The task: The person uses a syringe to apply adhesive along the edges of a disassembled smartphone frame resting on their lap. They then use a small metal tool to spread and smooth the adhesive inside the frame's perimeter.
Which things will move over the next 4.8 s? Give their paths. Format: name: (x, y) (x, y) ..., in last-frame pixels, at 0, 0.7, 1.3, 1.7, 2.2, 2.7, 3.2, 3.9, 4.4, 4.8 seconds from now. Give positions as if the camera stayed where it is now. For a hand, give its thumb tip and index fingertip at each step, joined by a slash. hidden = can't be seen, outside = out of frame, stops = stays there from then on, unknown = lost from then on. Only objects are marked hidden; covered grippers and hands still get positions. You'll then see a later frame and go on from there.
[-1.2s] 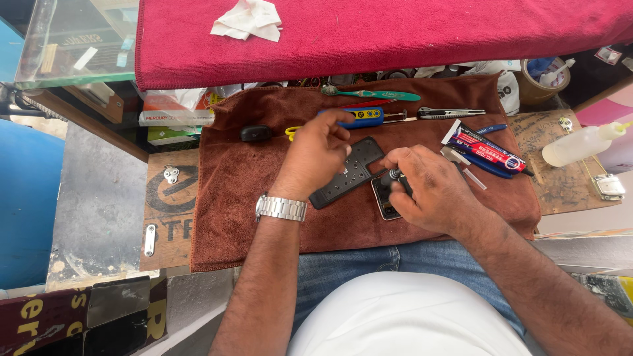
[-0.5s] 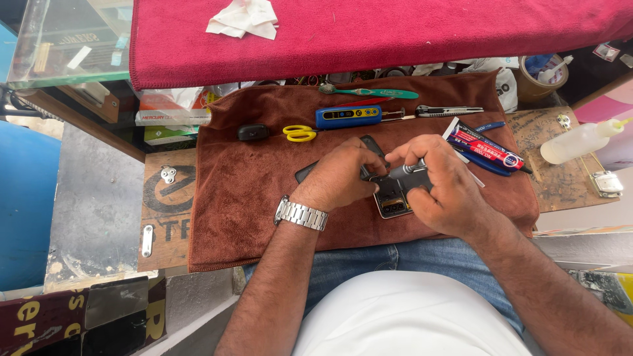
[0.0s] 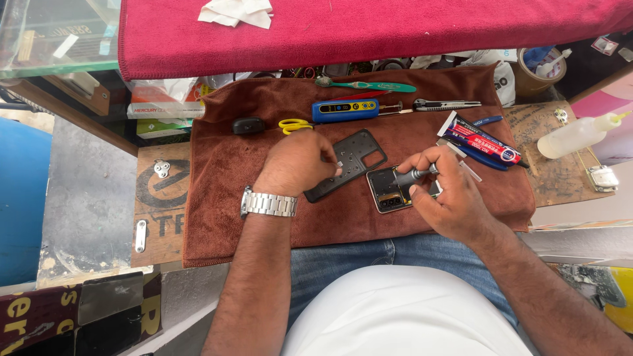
grey precision screwdriver: (413, 176) (400, 184) (407, 185) (406, 188) (406, 187) (408, 184) (419, 184) (407, 197) (399, 201) (407, 197)
left hand: (339, 173)/(333, 166) (341, 160)/(329, 164) (360, 170)/(356, 162) (365, 177)/(364, 169) (371, 201)/(377, 184) (373, 202)/(381, 191) (379, 202)/(383, 199) (374, 208)/(378, 198) (376, 209)/(378, 198) (377, 204)/(378, 195)
right hand: (417, 188)/(421, 168) (388, 190)/(401, 182) (399, 191)/(407, 175) (407, 195)/(403, 175) (417, 201)/(403, 178) (415, 195)/(412, 174) (421, 194)/(423, 175) (407, 204)/(412, 193) (408, 207)/(406, 203) (412, 202)/(407, 192)

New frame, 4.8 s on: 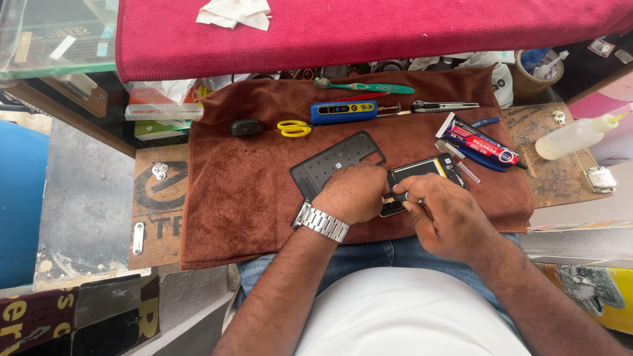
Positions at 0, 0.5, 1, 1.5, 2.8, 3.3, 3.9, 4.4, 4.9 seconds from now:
grey precision screwdriver: (407, 198) (410, 193) (391, 186) (394, 186) (401, 194) (404, 194) (497, 161) (493, 176) (495, 176)
opened smartphone with exposed battery: (417, 185) (417, 185) (417, 185) (417, 185) (417, 185) (417, 185) (417, 185) (437, 182) (430, 195)
left hand: (376, 205)/(377, 196) (342, 176)/(336, 173) (333, 175)/(331, 171) (336, 177)/(333, 172) (367, 199)/(373, 193) (373, 203)/(375, 197) (338, 173)/(333, 165) (412, 217)/(417, 167) (398, 222)/(411, 183)
right hand: (411, 203)/(406, 193) (402, 197)/(410, 190) (377, 192)/(387, 185) (377, 195)/(393, 187) (402, 204)/(399, 191) (416, 204)/(410, 189) (495, 161)/(509, 156) (488, 177)/(498, 170) (489, 175)/(493, 171)

